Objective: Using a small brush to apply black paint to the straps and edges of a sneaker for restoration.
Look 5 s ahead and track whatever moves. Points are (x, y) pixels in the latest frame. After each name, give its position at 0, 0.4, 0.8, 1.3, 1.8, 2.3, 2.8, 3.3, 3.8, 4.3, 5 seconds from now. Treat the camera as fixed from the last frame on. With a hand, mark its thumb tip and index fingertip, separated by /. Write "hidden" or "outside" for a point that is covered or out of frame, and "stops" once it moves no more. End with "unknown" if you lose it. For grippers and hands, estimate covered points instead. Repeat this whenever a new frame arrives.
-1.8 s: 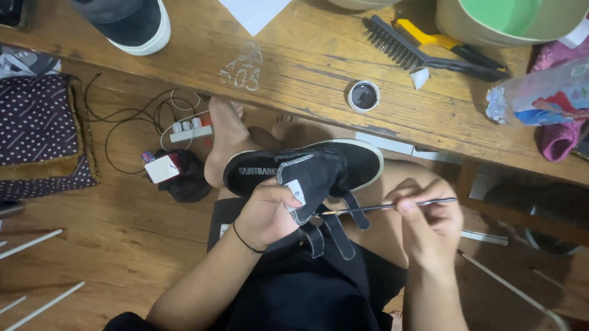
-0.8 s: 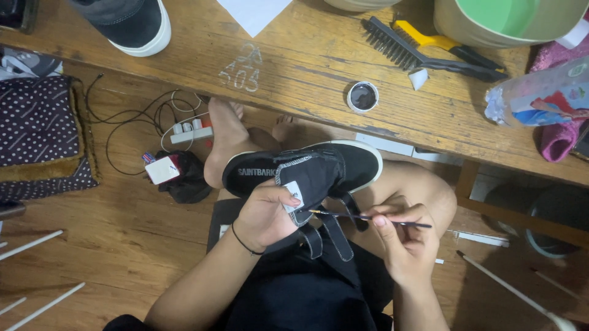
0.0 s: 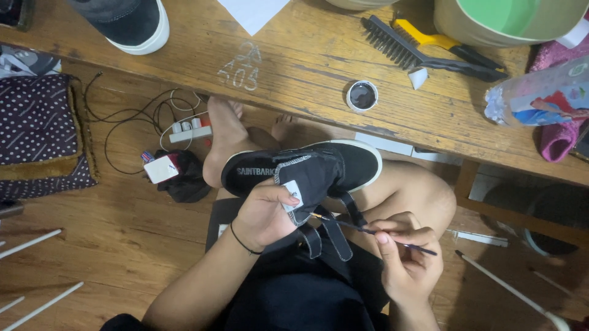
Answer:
thin black paintbrush: (372, 233) (369, 235) (369, 235) (369, 241) (357, 245) (361, 250) (458, 156) (425, 118) (458, 123) (371, 221) (363, 224)
left hand: (298, 201)/(314, 175) (298, 201)/(315, 176) (298, 201)/(316, 176) (298, 201)/(316, 174) (298, 201)/(314, 177) (297, 201)/(313, 178) (303, 192)/(309, 181) (296, 188)/(313, 184) (290, 181)/(309, 184) (285, 180)/(296, 190) (285, 180)/(294, 189)
right hand: (380, 234)/(393, 241) (374, 238)/(386, 243) (374, 237)/(386, 243) (377, 243)/(389, 250) (366, 248)/(378, 257) (368, 252)/(379, 259) (462, 146)/(481, 161) (433, 110)/(451, 125) (471, 119)/(494, 132) (384, 223)/(395, 225) (376, 225)/(387, 231)

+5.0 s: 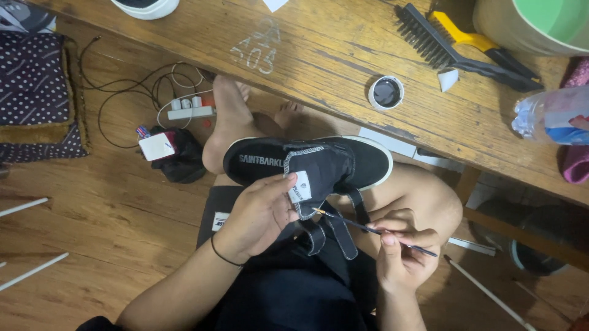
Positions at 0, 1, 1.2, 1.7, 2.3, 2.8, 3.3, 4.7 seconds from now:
thin black paintbrush: (373, 231) (370, 239) (371, 242) (370, 246) (366, 252) (368, 257) (367, 258) (485, 176)
right hand: (386, 233)/(398, 240) (379, 241)/(394, 253) (380, 244)/(396, 256) (379, 249)/(394, 261) (373, 253)/(389, 268) (376, 258)/(392, 272) (374, 259)/(389, 272) (510, 180)/(528, 209)

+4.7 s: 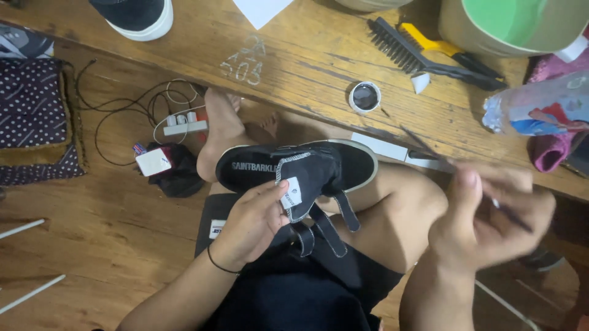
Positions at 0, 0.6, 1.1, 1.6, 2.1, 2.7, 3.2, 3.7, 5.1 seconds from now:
black sneaker with open straps: (297, 171) (297, 169) (296, 169) (295, 169) (295, 168) (295, 169) (295, 167) (290, 168) (294, 184)
thin black paintbrush: (453, 166) (423, 135) (400, 198) (364, 210) (361, 211) (359, 213) (363, 217) (422, 226) (427, 245)
left hand: (286, 182)/(303, 193) (286, 182)/(274, 217) (286, 180)/(279, 211) (285, 182)/(299, 178) (284, 183)/(299, 176) (284, 183)/(298, 177) (284, 183)/(296, 178) (284, 174)/(301, 173) (269, 197)/(293, 183)
right hand: (474, 168)/(492, 193) (430, 129)/(444, 151) (411, 194)/(430, 198) (367, 209)/(384, 214) (364, 208)/(378, 214) (363, 212)/(379, 217) (366, 215)/(382, 219) (435, 232)/(437, 230) (446, 248)/(447, 245)

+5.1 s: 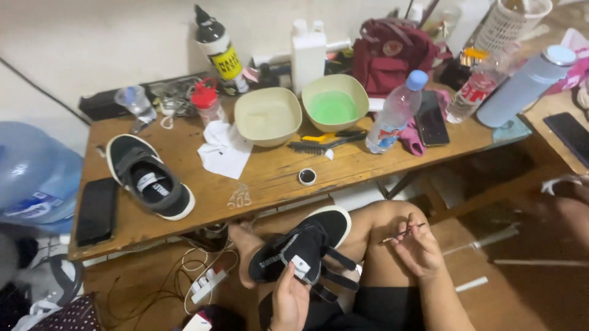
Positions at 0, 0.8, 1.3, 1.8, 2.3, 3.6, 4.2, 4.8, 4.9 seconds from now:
black sneaker with open straps: (301, 246) (321, 249) (324, 253) (319, 257) (319, 246) stops
thin black paintbrush: (403, 234) (419, 228) (444, 232) (423, 233) (405, 251) (393, 268) (395, 271) stops
left hand: (290, 263)/(301, 248) (318, 263)/(326, 258) (313, 259)/(323, 250) (316, 267)/(329, 260) (322, 262)/(333, 269) (321, 259)/(328, 276) (322, 260)/(329, 276) (324, 261)/(329, 279) (324, 263)/(329, 281)
right hand: (413, 228)/(412, 226) (434, 225)/(430, 223) (464, 240)/(457, 235) (441, 241)/(435, 234) (415, 253)/(413, 248) (395, 270)/(400, 266) (396, 272)/(402, 269) stops

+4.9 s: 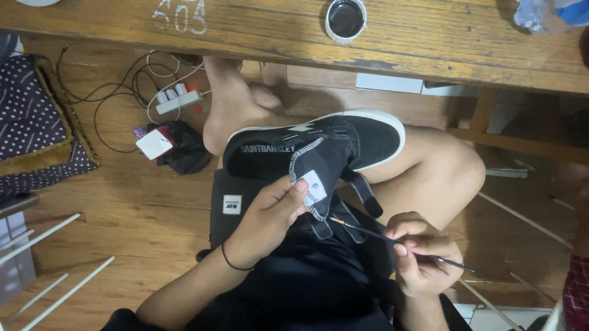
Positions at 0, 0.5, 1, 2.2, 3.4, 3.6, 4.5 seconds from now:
thin black paintbrush: (399, 243) (396, 244) (399, 244) (430, 56) (419, 218) (412, 219) (405, 220)
left hand: (304, 184)/(300, 209) (304, 183)/(310, 205) (304, 183)/(304, 208) (310, 175)/(328, 188) (304, 174)/(313, 191) (303, 176)/(319, 186) (304, 176)/(324, 183)
right hand: (399, 246)/(413, 248) (395, 246)/(406, 247) (400, 247)/(413, 250) (421, 54)/(435, 65) (422, 220)/(447, 220) (416, 221)/(441, 221) (406, 223)/(430, 225)

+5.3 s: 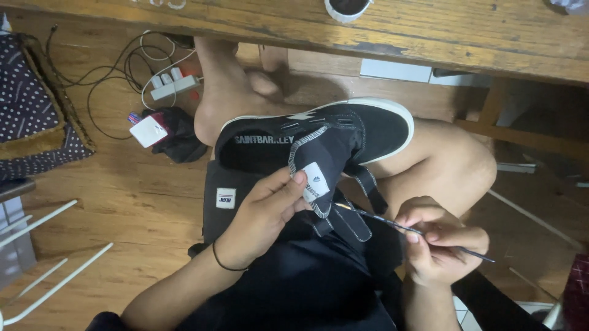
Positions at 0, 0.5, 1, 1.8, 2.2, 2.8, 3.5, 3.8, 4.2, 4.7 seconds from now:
thin black paintbrush: (412, 231) (410, 225) (413, 225) (403, 221) (406, 224) (408, 225) (408, 226) (416, 224) (543, 134) (467, 21)
left hand: (300, 177)/(320, 184) (299, 176)/(321, 173) (298, 175)/(321, 171) (292, 171)/(316, 176) (292, 174)/(314, 176) (293, 174)/(315, 179) (293, 174)/(315, 176) (294, 175)/(315, 181) (300, 174)/(315, 185) (301, 172)/(327, 170)
right hand: (411, 235)/(436, 240) (409, 225)/(436, 228) (414, 228)/(441, 229) (403, 223)/(423, 222) (406, 226)/(426, 224) (408, 225)/(430, 225) (408, 226)/(431, 226) (413, 224)/(440, 227) (522, 115)/outside (446, 12)/(485, 22)

